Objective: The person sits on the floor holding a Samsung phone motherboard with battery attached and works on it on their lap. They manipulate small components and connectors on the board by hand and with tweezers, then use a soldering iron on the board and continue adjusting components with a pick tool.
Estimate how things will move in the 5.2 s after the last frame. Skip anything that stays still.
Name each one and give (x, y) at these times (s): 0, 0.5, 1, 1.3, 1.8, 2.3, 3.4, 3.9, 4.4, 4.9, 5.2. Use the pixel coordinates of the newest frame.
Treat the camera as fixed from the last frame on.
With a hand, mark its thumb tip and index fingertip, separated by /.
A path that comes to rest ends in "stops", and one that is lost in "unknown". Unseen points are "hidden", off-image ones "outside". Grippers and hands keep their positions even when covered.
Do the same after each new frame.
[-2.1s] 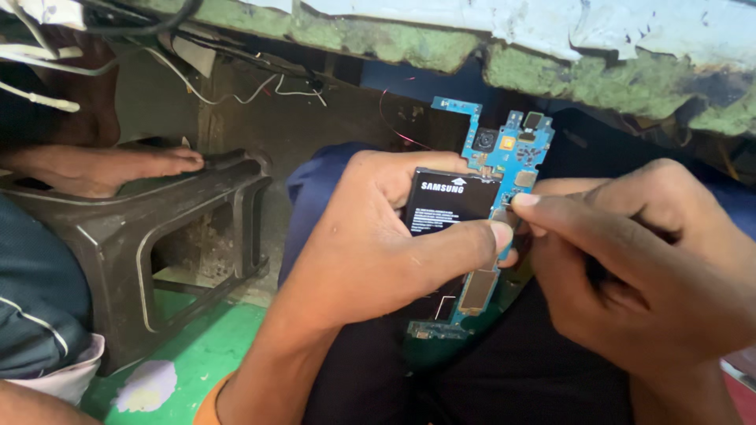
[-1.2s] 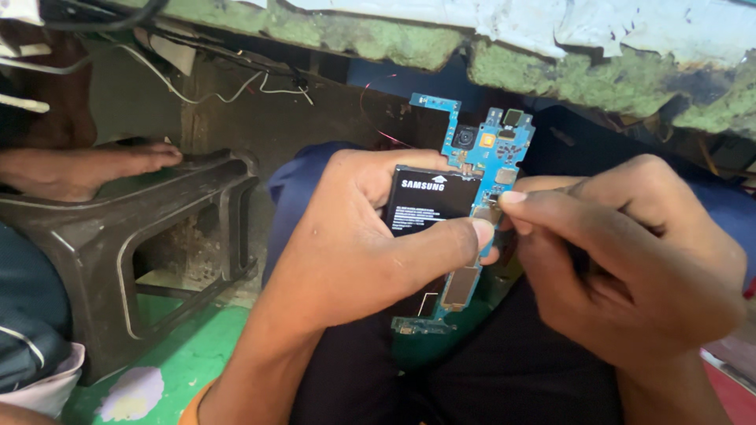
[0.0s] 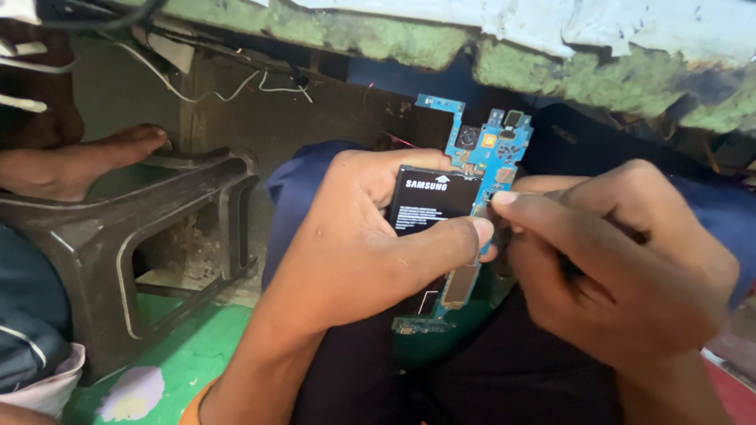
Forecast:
blue phone motherboard with Samsung battery: (458, 213) (456, 211) (452, 213) (446, 217) (452, 236) (440, 233) (457, 217) (458, 211) stops
thin metal tweezers: hidden hidden (527, 205) (545, 210) (506, 243) (505, 237) (512, 232) (509, 219) (506, 214) (495, 211) hidden
left hand: (479, 233)/(481, 227) (473, 230)/(480, 227) (474, 230)/(492, 217) (466, 234)/(489, 206) (480, 258)/(488, 248) (470, 250)/(496, 196) (487, 230)/(488, 208) (484, 221)/(488, 196) (481, 228)/(488, 197) (474, 222)/(472, 207) (472, 220)/(470, 212)
right hand: (526, 205)/(517, 192) (516, 199)/(510, 192) (550, 192)/(559, 188) (565, 186)/(583, 180) (528, 260)/(534, 232) (519, 267)/(537, 232) (517, 257)/(537, 232) (510, 244)/(531, 219) (512, 240)/(526, 218) (499, 237)/(513, 213) (500, 238)/(512, 215)

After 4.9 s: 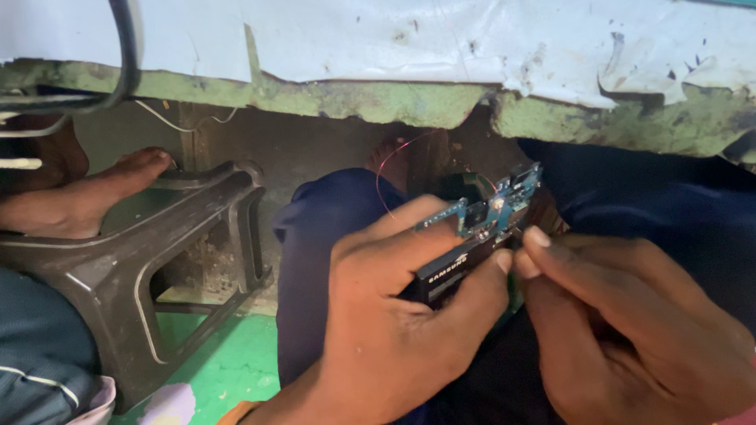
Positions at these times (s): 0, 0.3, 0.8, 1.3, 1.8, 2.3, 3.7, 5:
right hand: (523, 263)/(538, 240) (525, 263)/(537, 242) (510, 259)/(521, 243) (520, 260)/(532, 233) (539, 270)/(551, 240) (528, 272)/(544, 240) (528, 264)/(546, 238) (526, 265)/(541, 235)

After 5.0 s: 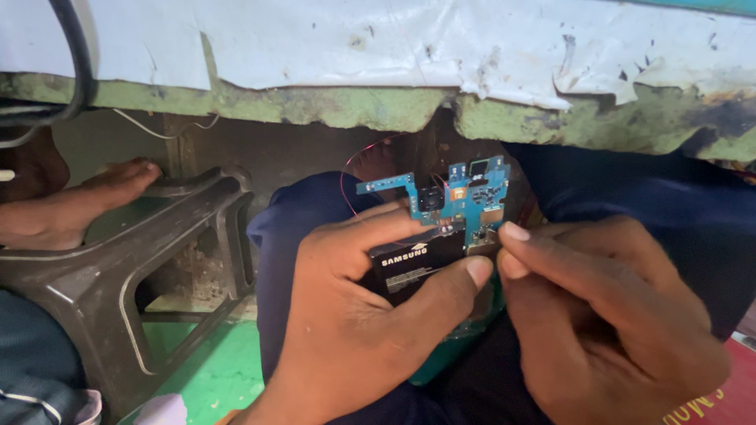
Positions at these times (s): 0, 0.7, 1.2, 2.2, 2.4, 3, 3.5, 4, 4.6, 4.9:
blue phone motherboard with Samsung battery: (445, 251) (444, 249) (443, 246) (439, 245) (438, 245) stops
left hand: (479, 268)/(478, 244) (476, 271)/(481, 244) (471, 264)/(480, 240) (467, 262)/(469, 249) (464, 263)/(466, 248) (459, 265)/(465, 253) (462, 263)/(470, 247) (468, 255)/(465, 232) (467, 257)/(471, 234) (467, 257)/(472, 226)
right hand: (507, 264)/(518, 234) (509, 260)/(516, 231) (504, 257)/(507, 226) (495, 254)/(498, 217) (494, 250)/(496, 216) (500, 248)/(496, 215) (503, 244)/(498, 215) (499, 241)/(500, 208) (502, 250)/(504, 208) (502, 235)/(503, 204)

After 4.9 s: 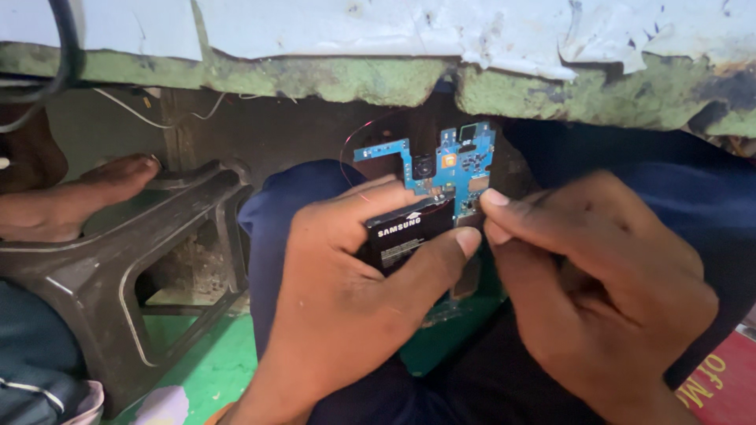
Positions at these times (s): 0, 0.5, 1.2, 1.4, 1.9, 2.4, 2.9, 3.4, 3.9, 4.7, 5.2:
blue phone motherboard with Samsung battery: (436, 226) (435, 225) (432, 225) (435, 225) (435, 225) (439, 235) (502, 252) (542, 119) (567, 122) (538, 137) (540, 126)
thin metal tweezers: hidden hidden hidden hidden (497, 209) (506, 243) (604, 255) (612, 221) (621, 176) hidden hidden
left hand: (467, 243)/(473, 212) (466, 235)/(469, 209) (461, 237)/(469, 221) (461, 236)/(465, 213) (474, 234)/(473, 221) (464, 255)/(469, 223) (546, 281)/(550, 237) (630, 158)/(613, 101) (676, 144)/(659, 112) (626, 161)/(615, 114) (623, 147)/(610, 106)
right hand: (503, 221)/(504, 188) (499, 229)/(499, 192) (500, 231)/(491, 197) (501, 222)/(491, 194) (520, 223)/(525, 185) (535, 249)/(548, 221) (634, 252)/(660, 248) (722, 162)/outside (619, 201)/(693, 144) (622, 178)/(694, 135) (601, 192)/(675, 121)

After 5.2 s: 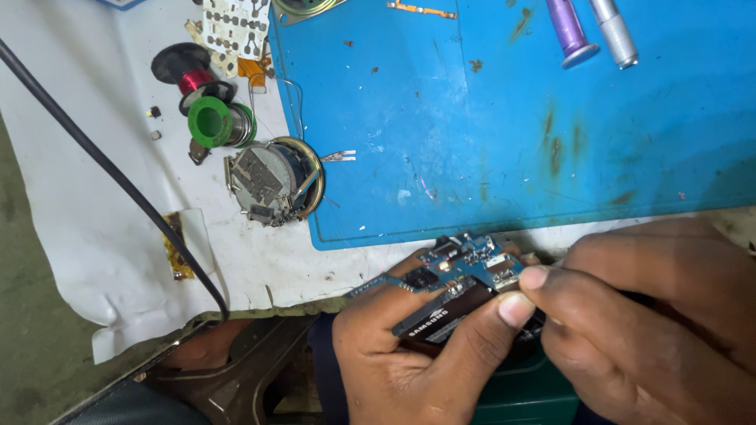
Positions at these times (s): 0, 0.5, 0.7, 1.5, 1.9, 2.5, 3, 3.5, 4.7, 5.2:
blue phone motherboard with Samsung battery: (462, 294) (465, 284) (463, 284) (469, 284) (475, 276) (472, 277) (470, 279) (474, 277) (474, 280) (481, 273)
left hand: (517, 303)/(510, 270) (514, 290)/(496, 250) (512, 290)/(495, 256) (517, 289)/(509, 257) (520, 283)/(514, 250) (514, 285)/(505, 249) (513, 284)/(504, 250) (518, 284)/(510, 253) (517, 287)/(508, 254) (523, 284)/(517, 251)
right hand: (538, 323)/(542, 284) (543, 271)/(531, 242) (542, 273)/(538, 247) (549, 288)/(535, 245) (544, 263)/(536, 232) (550, 253)/(532, 230) (549, 260)/(540, 233) (550, 262)/(541, 241) (549, 262)/(535, 234) (556, 267)/(542, 244)

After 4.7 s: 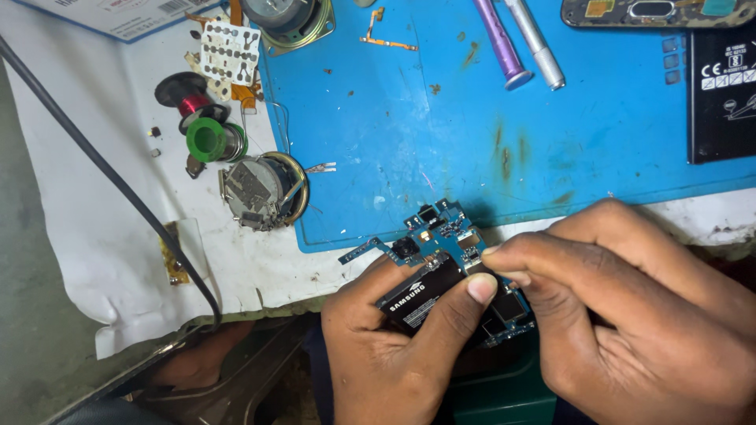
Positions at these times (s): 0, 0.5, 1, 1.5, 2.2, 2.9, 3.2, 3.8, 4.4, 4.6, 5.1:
blue phone motherboard with Samsung battery: (448, 279) (454, 272) (452, 267) (448, 265) (447, 262) (449, 262) (450, 263) (463, 251) (465, 246) (465, 244) (462, 255)
left hand: (486, 283)/(478, 254) (491, 280)/(486, 251) (490, 274)/(485, 245) (487, 272)/(482, 244) (485, 269)/(483, 253) (485, 270)/(483, 251) (485, 270)/(480, 249) (494, 256)/(495, 236) (492, 250)/(499, 245) (492, 249)/(499, 251) (496, 261)/(497, 247)
right hand: (513, 259)/(498, 234) (522, 265)/(508, 244) (516, 256)/(513, 228) (514, 244)/(511, 226) (509, 233)/(509, 212) (509, 238)/(508, 221) (507, 237)/(510, 221) (511, 223)/(513, 209) (521, 224)/(517, 214) (522, 221)/(517, 213) (557, 248)/(591, 214)

